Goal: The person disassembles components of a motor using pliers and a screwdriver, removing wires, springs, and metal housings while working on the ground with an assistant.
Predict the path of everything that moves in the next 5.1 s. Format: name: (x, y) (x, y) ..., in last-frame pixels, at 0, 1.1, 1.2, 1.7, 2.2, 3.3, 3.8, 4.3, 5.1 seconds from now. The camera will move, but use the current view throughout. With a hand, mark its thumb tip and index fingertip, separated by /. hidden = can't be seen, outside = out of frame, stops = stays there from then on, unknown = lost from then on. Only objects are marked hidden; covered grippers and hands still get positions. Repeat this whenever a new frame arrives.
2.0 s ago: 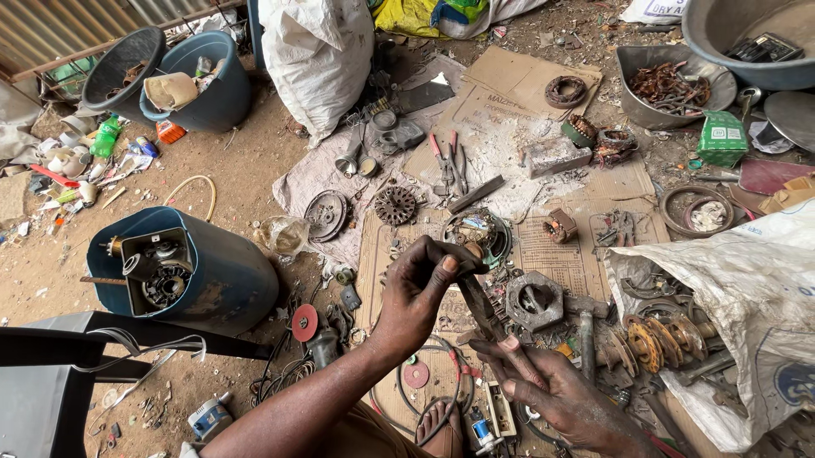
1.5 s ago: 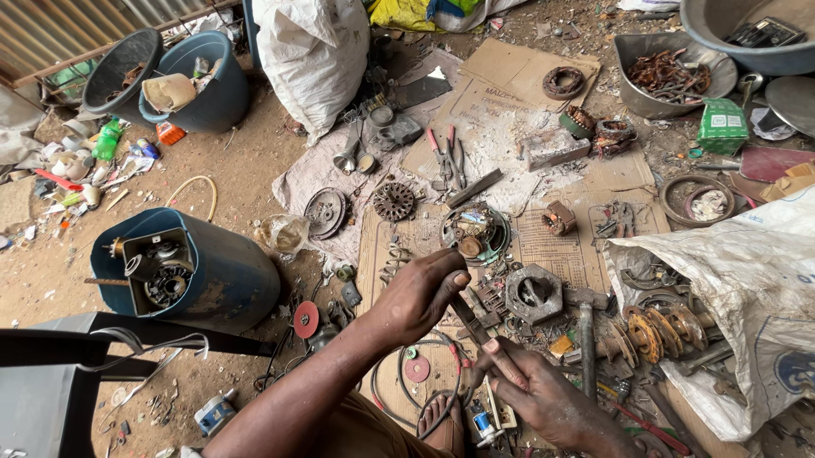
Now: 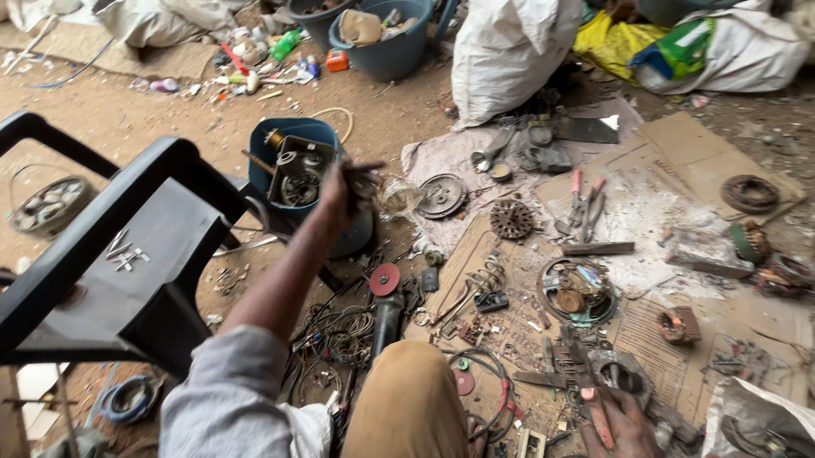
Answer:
small round motor: (360, 187) hidden hidden hidden (607, 351) (620, 354) (608, 336) stops
pliers with worn red handles: (585, 384) (617, 393) (616, 390) (605, 401) (589, 391) outside stops
red screwdriver: outside outside outside outside outside outside hidden hidden (664, 413)
left hand: (345, 154)/(384, 163) (649, 321)/(671, 279) (651, 333)/(673, 283) (638, 355)/(678, 306) (610, 316)/(620, 343) (638, 323)/(619, 361) (621, 297)/(619, 332) (621, 279)/(636, 337) (626, 308)/(612, 342)
right hand: (586, 422)/(591, 387) (610, 457)/(623, 414) (614, 456)/(635, 416) outside/(625, 421) (594, 457)/(608, 421) outside outside outside/(711, 408) outside/(637, 414)

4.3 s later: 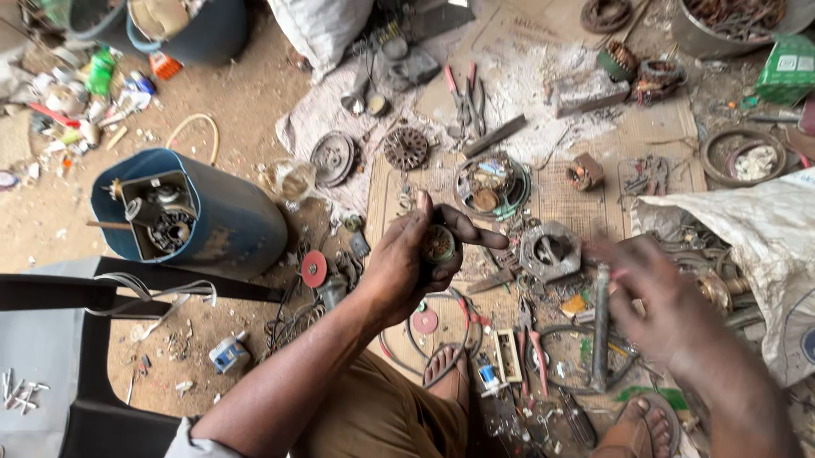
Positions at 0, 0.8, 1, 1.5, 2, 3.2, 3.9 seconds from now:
small round motor: (439, 244) (444, 245) (438, 245) (426, 248) (426, 254) (433, 245) (501, 291)
red screwdriver: hidden (506, 301) (501, 299) (486, 293) (497, 305) (530, 298) (562, 270)
left hand: (420, 191)/(463, 237) (437, 218)/(456, 249) (424, 212)/(439, 249) (406, 202)/(436, 245) (403, 206)/(438, 245) (419, 208)/(460, 236) (504, 314)/(526, 269)
right hand: (605, 300)/(592, 240) (541, 348)/(509, 301) (530, 344)/(504, 298) (508, 331)/(488, 291) (521, 345)/(496, 296) (516, 313)/(519, 282) (510, 306)/(512, 277)

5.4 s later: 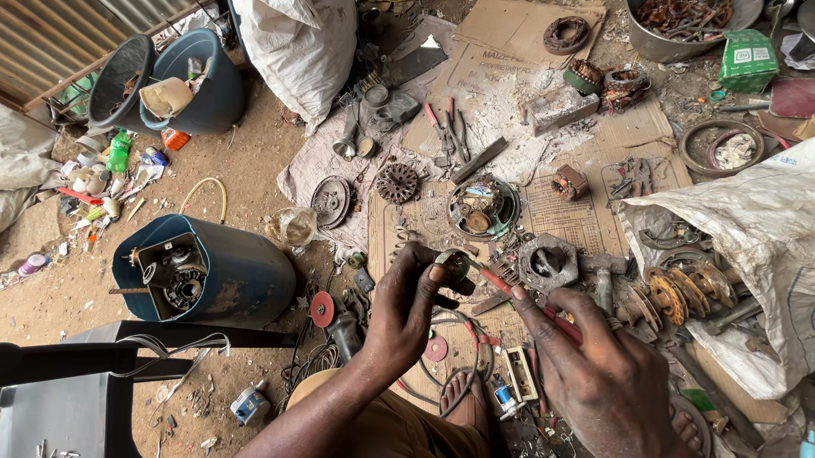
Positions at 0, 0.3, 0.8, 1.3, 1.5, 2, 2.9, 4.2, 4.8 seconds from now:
small round motor: (452, 267) (450, 275) (442, 272) (429, 282) (420, 283) (432, 284) (421, 277) (407, 282) (400, 283)
red screwdriver: (522, 298) (509, 298) (509, 296) (480, 318) (477, 319) (488, 330) (477, 317) (470, 307) (465, 310)
left hand: (438, 269)/(445, 271) (437, 271)/(443, 260) (430, 261)/(448, 252) (410, 244)/(446, 287) (393, 242)/(438, 282) (417, 271)/(429, 267) (407, 259)/(427, 276) (381, 246)/(423, 279) (374, 248)/(418, 276)
right hand: (544, 343)/(524, 302) (532, 349)/(516, 307) (537, 346)/(519, 303) (512, 362)/(485, 320) (518, 364)/(490, 324) (513, 377)/(487, 329) (506, 363)/(475, 313) (499, 341)/(478, 311) (501, 345)/(482, 314)

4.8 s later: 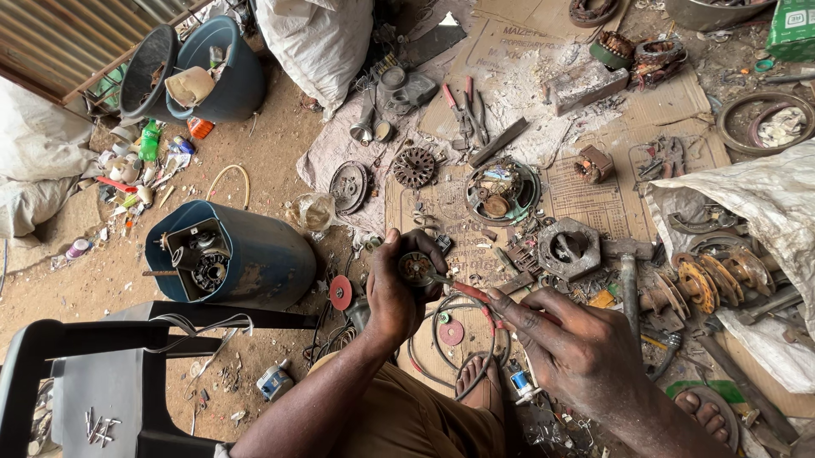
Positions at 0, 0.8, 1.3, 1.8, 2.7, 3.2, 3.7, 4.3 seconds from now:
small round motor: (415, 268) (423, 269) (429, 271) (433, 273) (448, 290) (465, 308) (466, 314) (466, 303)
red screwdriver: (481, 296) (463, 309) (470, 304) (473, 303) (512, 299) (543, 301) (578, 298) (556, 292)
left hand: (389, 233)/(433, 262) (394, 236)/(444, 267) (398, 244)/(446, 268) (406, 257)/(449, 266) (431, 266)/(448, 275) (464, 262)/(450, 320) (455, 262)/(476, 302) (449, 266)/(489, 316)
right hand: (519, 333)/(500, 301) (519, 339)/(491, 300) (520, 332)/(495, 290) (519, 335)/(492, 294) (549, 340)/(521, 299) (548, 342)/(529, 314) (550, 331)/(543, 310) (519, 336)/(524, 307)

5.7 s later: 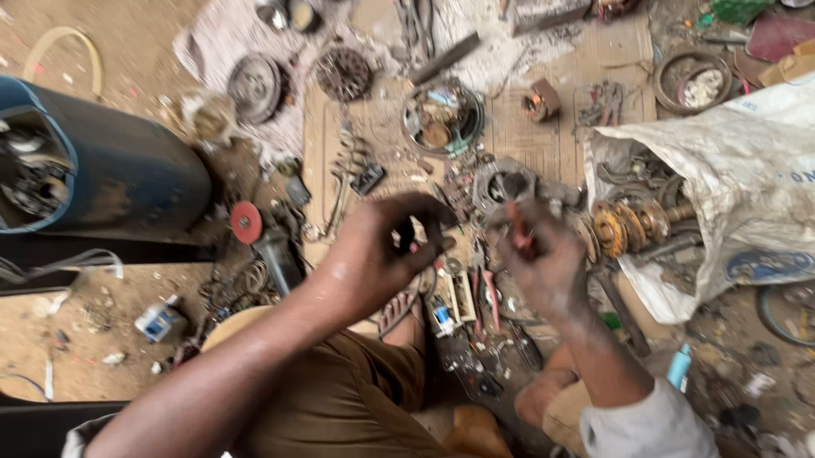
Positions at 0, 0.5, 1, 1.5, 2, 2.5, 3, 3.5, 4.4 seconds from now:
small round motor: hidden hidden hidden (467, 216) (491, 204) (498, 196) (499, 199) (499, 184) (486, 235)
red screwdriver: (518, 229) (507, 280) (508, 287) (510, 294) (512, 301) stops
left hand: (451, 244)/(453, 224) (408, 220)/(409, 183) (406, 222)/(409, 176) (395, 233)/(404, 181) (405, 231)/(408, 187) (407, 227)/(408, 183) (406, 222)/(405, 182) (413, 222)/(414, 187) (456, 263)/(462, 234)
right hand: (493, 233)/(495, 218) (512, 286)/(520, 284) (439, 254)/(441, 235) (459, 233)/(465, 210) (490, 217)/(498, 204) (497, 209)/(504, 200) (496, 209)/(501, 196) (504, 192)/(505, 186) (518, 241)/(499, 228)

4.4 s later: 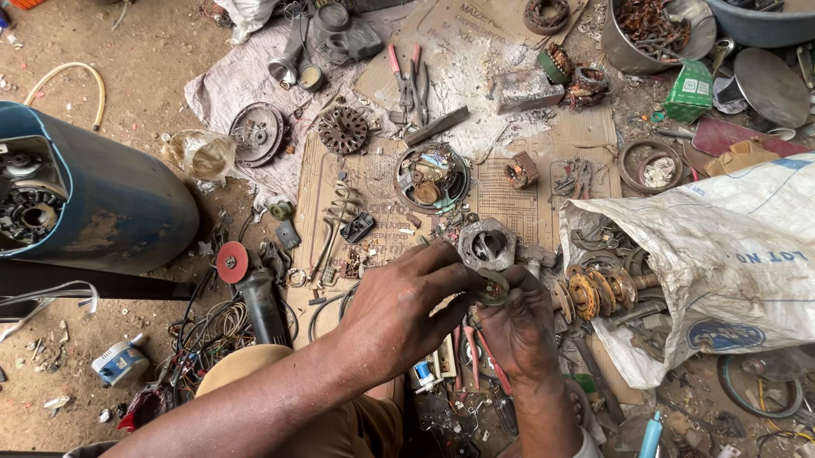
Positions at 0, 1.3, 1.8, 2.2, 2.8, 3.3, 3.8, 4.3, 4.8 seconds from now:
small round motor: (492, 288) (484, 299) (466, 281) (453, 257) (442, 257) (437, 261) (437, 270) (428, 259) (416, 259)
red screwdriver: (494, 363) (494, 363) (494, 363) (468, 334) (511, 266) (500, 265) (487, 271) (462, 276) (447, 279)
left hand: (467, 310)/(475, 285) (469, 329)/(477, 276) (464, 309)/(484, 263) (447, 281)/(464, 232) (438, 280)/(459, 231) (436, 279)/(457, 240) (431, 287)/(452, 250) (417, 223)/(423, 271) (405, 219)/(414, 273)
right hand: (516, 297)/(499, 283) (507, 302)/(494, 285) (500, 281)/(497, 277) (468, 339)/(475, 339) (527, 273)/(524, 257) (532, 296)/(515, 256) (536, 296)/(508, 259) (501, 298)/(482, 268) (465, 293)/(461, 282)

